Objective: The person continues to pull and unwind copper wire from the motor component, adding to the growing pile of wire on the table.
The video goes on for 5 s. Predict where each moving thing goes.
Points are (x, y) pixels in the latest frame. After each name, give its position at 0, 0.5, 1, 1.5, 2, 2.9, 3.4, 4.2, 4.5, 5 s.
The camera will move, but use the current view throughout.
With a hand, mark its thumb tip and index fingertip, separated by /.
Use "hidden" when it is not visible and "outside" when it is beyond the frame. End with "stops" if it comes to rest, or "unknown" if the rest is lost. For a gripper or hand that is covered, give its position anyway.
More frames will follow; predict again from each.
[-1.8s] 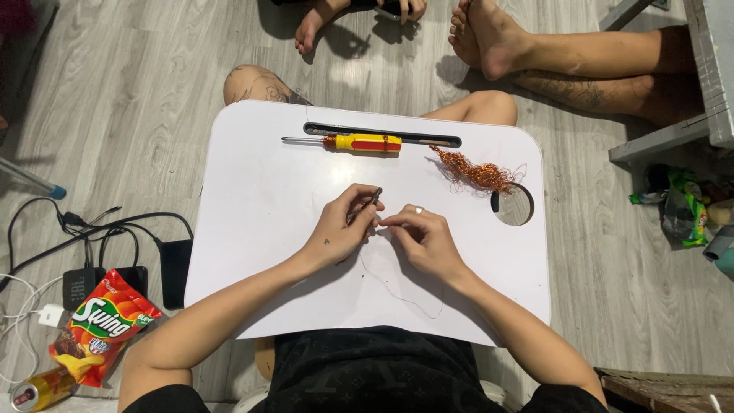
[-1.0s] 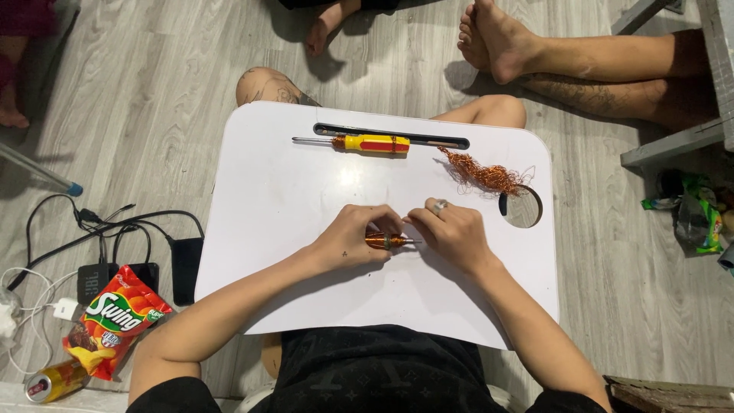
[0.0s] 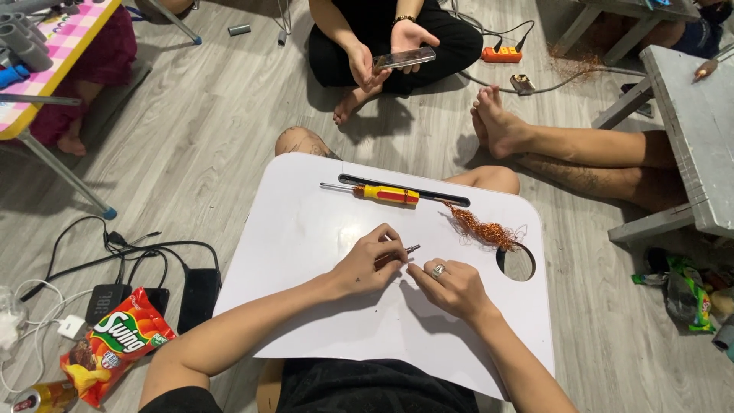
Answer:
copper-wound motor armature: (389, 257) (389, 261) (391, 264) (396, 262) (399, 259) (395, 253) (397, 268) (400, 272) (399, 264) (390, 249)
left hand: (399, 262)/(401, 263) (397, 268)/(403, 263) (398, 268)/(403, 259) (403, 269)/(405, 255) (405, 264)/(409, 251) (404, 260)/(411, 253) (406, 275)/(410, 261) (406, 280)/(413, 262) (407, 269)/(415, 259) (397, 253)/(403, 244)
right hand: (415, 266)/(413, 267) (410, 273)/(413, 274) (406, 278)/(413, 279) (410, 275)/(413, 277) (409, 263)/(410, 264) (423, 259)/(421, 268) (418, 264)/(424, 266) (437, 260)/(441, 277) (435, 264)/(439, 286) (405, 279)/(409, 282)

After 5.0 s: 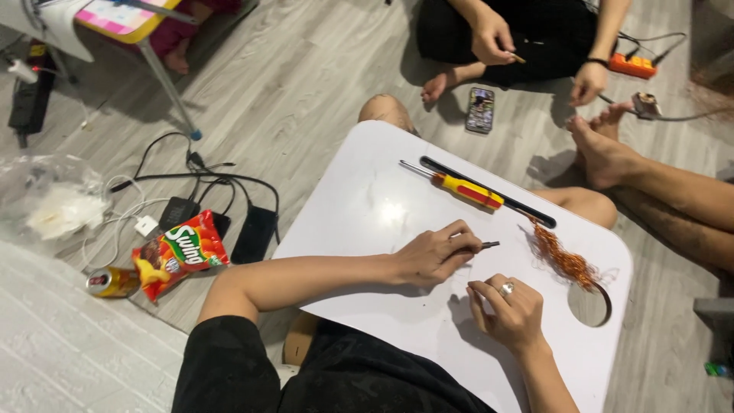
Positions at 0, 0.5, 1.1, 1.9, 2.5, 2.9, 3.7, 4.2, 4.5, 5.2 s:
copper-wound motor armature: (463, 249) (458, 244) (451, 229) (467, 290) (462, 278) (463, 261) (459, 243) (474, 264) (473, 267) (444, 298)
left hand: (470, 256)/(480, 248) (469, 250)/(477, 244) (468, 228)/(465, 220) (473, 297)/(479, 268) (473, 292)/(475, 281) (476, 266)/(475, 260) (472, 260)/(471, 235) (474, 279)/(491, 256) (472, 274)/(495, 252) (454, 306)/(471, 295)
right hand: (471, 285)/(475, 289) (471, 282)/(469, 282) (466, 276)/(459, 279) (486, 269)/(489, 271) (492, 278)/(497, 279) (487, 275)/(488, 269) (480, 273)/(478, 275) (492, 268)/(493, 269) (494, 272)/(493, 280) (474, 296)/(473, 285)

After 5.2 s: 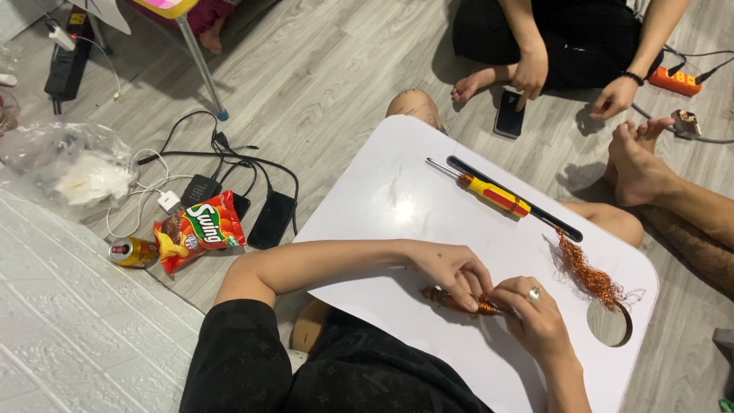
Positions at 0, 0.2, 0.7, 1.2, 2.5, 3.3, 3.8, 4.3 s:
copper-wound motor armature: (462, 302) (457, 305) (465, 307) (477, 298) (494, 274) (480, 234) (487, 237) (493, 237)
left hand: (472, 311)/(490, 301) (466, 318)/(483, 308) (468, 323)/(476, 315) (476, 301)/(499, 294) (507, 267)/(512, 251) (480, 209)/(469, 207) (486, 212)/(475, 212) (500, 244)/(475, 220)
right hand: (493, 302)/(493, 291) (486, 309)/(485, 298) (480, 310)/(481, 305) (491, 298)/(498, 304) (477, 273)/(494, 258) (463, 280)/(460, 264) (476, 280)/(465, 271) (513, 267)/(495, 271)

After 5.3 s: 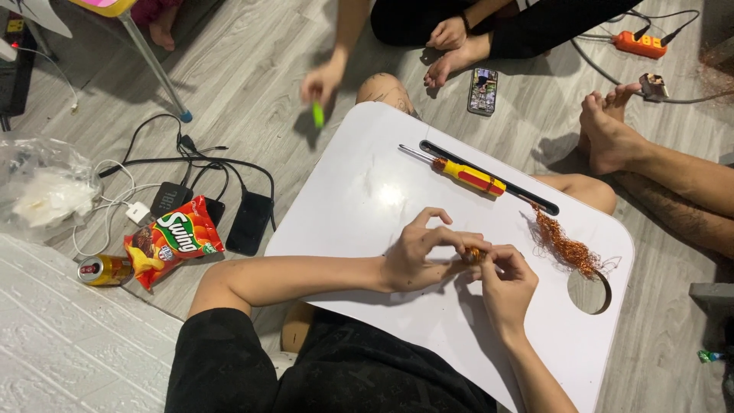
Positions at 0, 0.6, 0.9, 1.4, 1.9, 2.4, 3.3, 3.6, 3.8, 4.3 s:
copper-wound motor armature: (471, 254) (479, 245) (470, 231) (477, 241) (464, 210) (467, 219) (464, 211) (457, 206) (458, 219) (462, 231)
left hand: (480, 265)/(461, 255) (485, 264)/(478, 226) (479, 240)/(465, 207) (484, 257)/(473, 226) (465, 200)/(446, 179) (465, 204)/(447, 193) (460, 187)/(448, 183) (456, 190)/(439, 183) (461, 202)/(443, 192) (467, 207)/(454, 200)
right hand: (484, 256)/(485, 264) (483, 259)/(479, 247) (476, 260)/(473, 246) (469, 278)/(461, 267) (501, 275)/(496, 279) (521, 289)/(518, 297) (485, 258)/(483, 258) (462, 290)/(458, 285) (525, 270)/(522, 265) (513, 251)/(509, 253)

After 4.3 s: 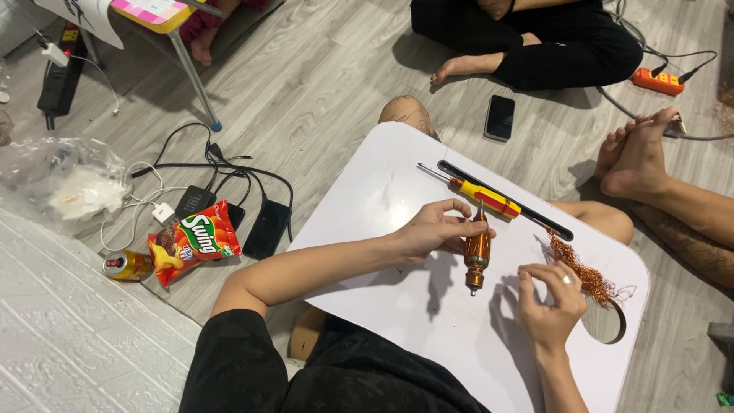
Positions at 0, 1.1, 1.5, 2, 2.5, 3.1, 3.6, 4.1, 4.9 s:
copper-wound motor armature: (477, 248) (450, 296) (456, 287) (472, 264) (472, 277) (469, 302) (468, 303) (479, 260) (474, 296)
left hand: (483, 225)/(470, 217) (477, 292)/(474, 280) (479, 269)/(486, 257) (482, 286)/(487, 253) (481, 290)/(492, 279) (474, 324)/(490, 281) (472, 326)/(481, 294) (488, 269)/(487, 262) (473, 315)/(481, 282)
right hand: (526, 272)/(522, 274) (495, 290)/(492, 286) (479, 287)/(475, 283) (481, 284)/(475, 279) (487, 287)/(495, 309) (487, 280)/(501, 283) (490, 281)/(511, 287) (506, 285)/(514, 286) (493, 280)/(497, 283)

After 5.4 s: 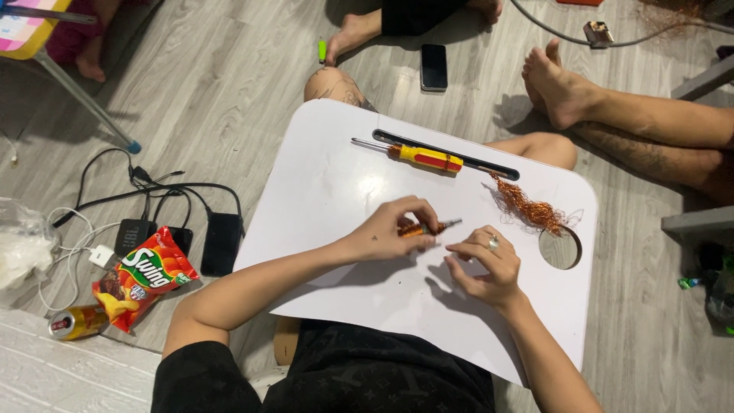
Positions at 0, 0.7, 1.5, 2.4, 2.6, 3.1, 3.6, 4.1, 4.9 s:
copper-wound motor armature: (419, 231) (422, 266) (419, 242) (422, 264) (420, 269) (417, 270) (417, 224) (412, 225) (397, 209)
left hand: (436, 242)/(437, 228) (427, 287)/(435, 260) (432, 252)/(442, 240) (422, 276)/(430, 273) (420, 283)/(433, 276) (416, 282)/(436, 271) (429, 234)/(428, 227) (429, 222)/(426, 192) (399, 184)/(402, 173)
right hand: (442, 253)/(446, 253) (434, 255)/(446, 260) (441, 249)/(443, 246) (445, 275)/(441, 279) (443, 286)/(441, 287) (441, 290)/(446, 286) (439, 244)/(437, 238) (443, 245)/(439, 253) (417, 264)/(411, 261)

